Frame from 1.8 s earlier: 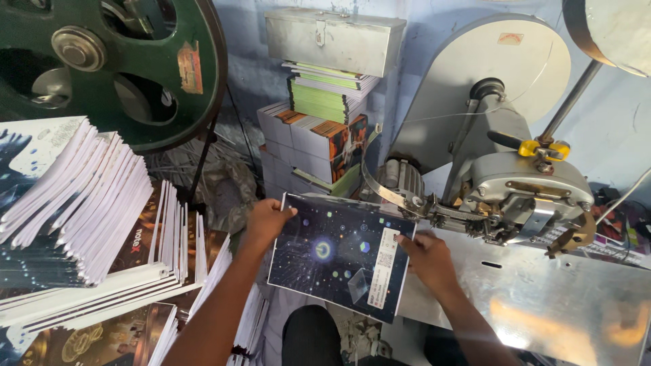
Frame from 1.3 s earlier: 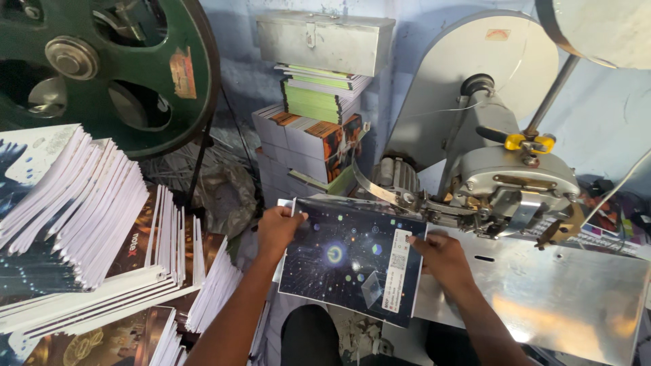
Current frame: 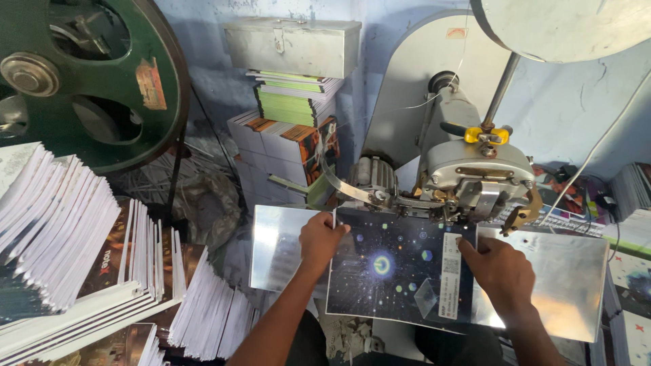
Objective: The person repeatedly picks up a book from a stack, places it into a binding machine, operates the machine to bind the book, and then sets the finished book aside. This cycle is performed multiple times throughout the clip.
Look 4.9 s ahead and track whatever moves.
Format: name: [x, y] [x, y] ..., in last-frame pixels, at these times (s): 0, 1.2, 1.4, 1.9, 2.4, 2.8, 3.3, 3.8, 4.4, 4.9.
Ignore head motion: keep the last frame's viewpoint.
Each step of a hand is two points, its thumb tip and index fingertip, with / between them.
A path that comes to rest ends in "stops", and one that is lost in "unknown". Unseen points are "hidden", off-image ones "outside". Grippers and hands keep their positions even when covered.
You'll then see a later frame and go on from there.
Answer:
dark blue and white notebook with face and galaxy cover: [401, 268] [411, 269] [413, 269] [435, 271] [452, 274] [460, 275] [461, 274] [486, 280] [503, 282] [515, 284]
left hand: [348, 228]/[335, 232] [358, 229]/[341, 223] [359, 229]/[351, 218] [375, 238]/[374, 225] [394, 242]/[392, 228] [402, 243]/[400, 228] [402, 242]/[400, 228] [424, 251]/[424, 232] [436, 262]/[437, 237] [447, 265]/[448, 238]
right hand: [460, 243]/[475, 255] [472, 251]/[483, 220] [471, 252]/[481, 219] [465, 254]/[477, 223] [480, 255]/[490, 221] [489, 254]/[500, 223] [488, 253]/[498, 222] [471, 250]/[478, 221] [467, 248]/[479, 224] [477, 249]/[494, 226]

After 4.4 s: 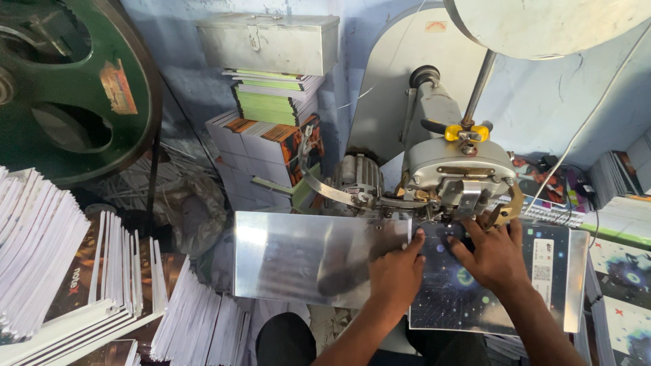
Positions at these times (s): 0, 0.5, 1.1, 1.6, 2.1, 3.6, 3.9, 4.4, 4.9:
dark blue and white notebook with face and galaxy cover: [488, 277] [500, 278] [501, 279] [500, 278] [509, 281] [619, 280] outside outside [620, 282]
left hand: [422, 259]/[423, 234] [433, 262]/[433, 235] [433, 263]/[432, 236] [435, 274]/[431, 234] [435, 280]/[434, 241] [468, 299]/[450, 303] [502, 311]/[498, 307] [566, 325]/[563, 308] [580, 305]/[576, 291]
right hand: [452, 243]/[464, 218] [463, 244]/[478, 220] [463, 242]/[478, 217] [490, 258]/[496, 237] [516, 263]/[511, 217] outside outside outside [640, 306]/[635, 279]

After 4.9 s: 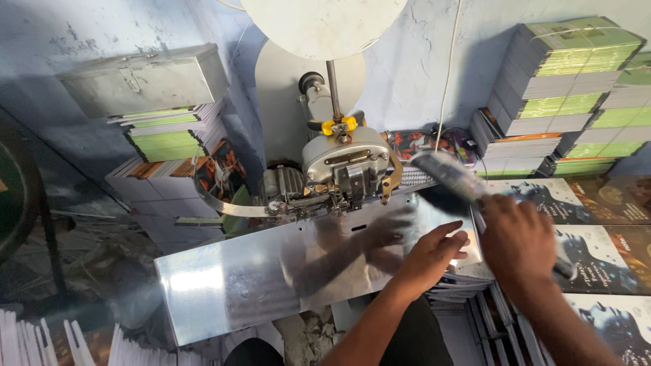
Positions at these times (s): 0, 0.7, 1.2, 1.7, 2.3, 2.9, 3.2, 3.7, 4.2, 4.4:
dark blue and white notebook with face and galaxy cover: [483, 208] [476, 218] [471, 222] [470, 224] [474, 227] [517, 210] [553, 205] [523, 218] [491, 228] [483, 263]
left hand: [460, 237]/[461, 226] [432, 231]/[464, 251] [456, 247]/[449, 234] [449, 247]/[443, 235] [443, 257]/[439, 244] [429, 245]/[423, 236] [395, 235]/[389, 229] [390, 238]/[384, 227] [388, 242]/[383, 230] [389, 243]/[383, 230]
right hand: [499, 222]/[492, 202] [442, 254]/[452, 216] [474, 250]/[479, 235] [522, 259]/[532, 246] [526, 266]/[520, 262] [577, 259]/[569, 253] [608, 256]/[597, 263] [563, 253]/[568, 244] [513, 246]/[564, 249] [518, 241]/[565, 242]

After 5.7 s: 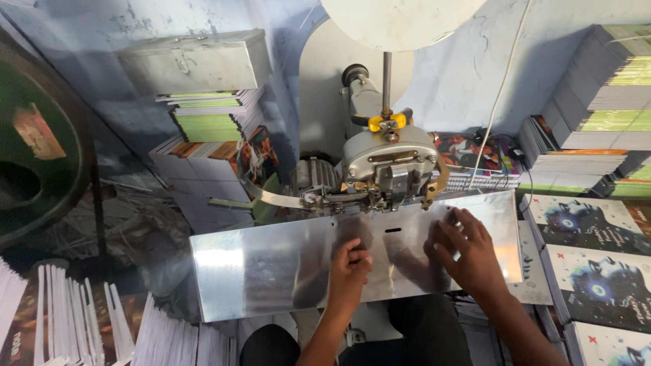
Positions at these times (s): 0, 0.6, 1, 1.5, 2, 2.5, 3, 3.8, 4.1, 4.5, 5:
left hand: [369, 259]/[359, 242] [342, 258]/[332, 239] [282, 269]/[268, 251] [194, 269]/[170, 250] [41, 294]/outside outside outside outside outside outside [27, 365]/[20, 343]
right hand: [438, 248]/[442, 222] [387, 251]/[388, 231] [365, 247]/[357, 225] [367, 249]/[360, 225] [367, 250]/[362, 226] [367, 251]/[362, 227] [368, 251]/[360, 229] [343, 262]/[339, 239] [270, 277]/[263, 252] [152, 276]/[154, 254] [46, 298]/[48, 308]

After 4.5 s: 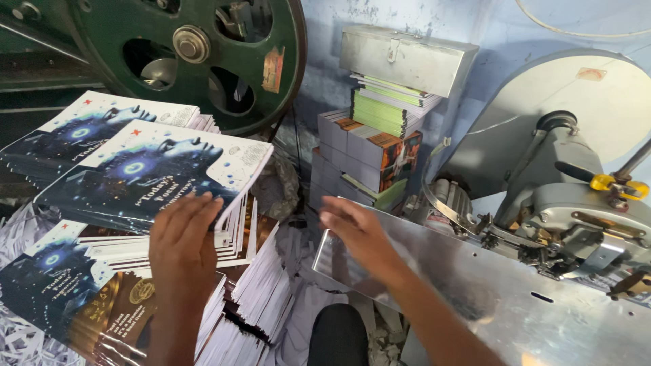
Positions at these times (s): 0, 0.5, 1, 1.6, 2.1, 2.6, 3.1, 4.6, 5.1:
dark blue and white notebook with face and galaxy cover: [158, 175] [183, 182] [240, 190] [338, 245] [384, 259] [401, 264] [402, 263] [344, 238] [333, 240]
left hand: [206, 224]/[216, 201] [243, 234]/[250, 216] [275, 267]/[247, 238] [306, 216]/[293, 177] [353, 218]/[355, 192] [365, 225]/[363, 204] [330, 214]/[328, 209] [278, 268]/[280, 248] [251, 255]/[262, 241]
right hand: [327, 216]/[324, 200] [259, 193]/[250, 201] [306, 211]/[304, 197] [393, 260]/[381, 249] [440, 278]/[430, 262] [452, 285]/[441, 267] [458, 286]/[447, 270] [440, 305]/[435, 259] [406, 303]/[394, 286]

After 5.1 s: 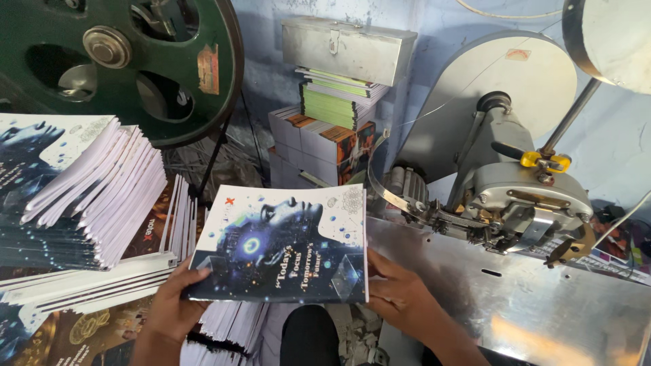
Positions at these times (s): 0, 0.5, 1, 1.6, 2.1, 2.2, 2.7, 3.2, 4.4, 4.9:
dark blue and white notebook with face and galaxy cover: [282, 244] [270, 223] [302, 221] [319, 246] [331, 252] [331, 252] [331, 255] [340, 260] [392, 274] [416, 282]
left hand: [201, 268]/[215, 251] [133, 236]/[203, 221] [235, 203]/[241, 203] [267, 209]/[271, 211] [282, 215]/[284, 209] [280, 211]/[282, 207] [276, 209]/[281, 208] [289, 213]/[291, 213] [336, 222]/[332, 225] [358, 228]/[352, 231]
right hand: [362, 299]/[349, 283] [342, 284]/[333, 272] [360, 246]/[353, 239] [380, 237]/[373, 236] [390, 234]/[385, 238] [390, 234]/[386, 236] [391, 235]/[386, 240] [402, 246]/[403, 255] [456, 257]/[454, 264] [486, 263]/[484, 269]

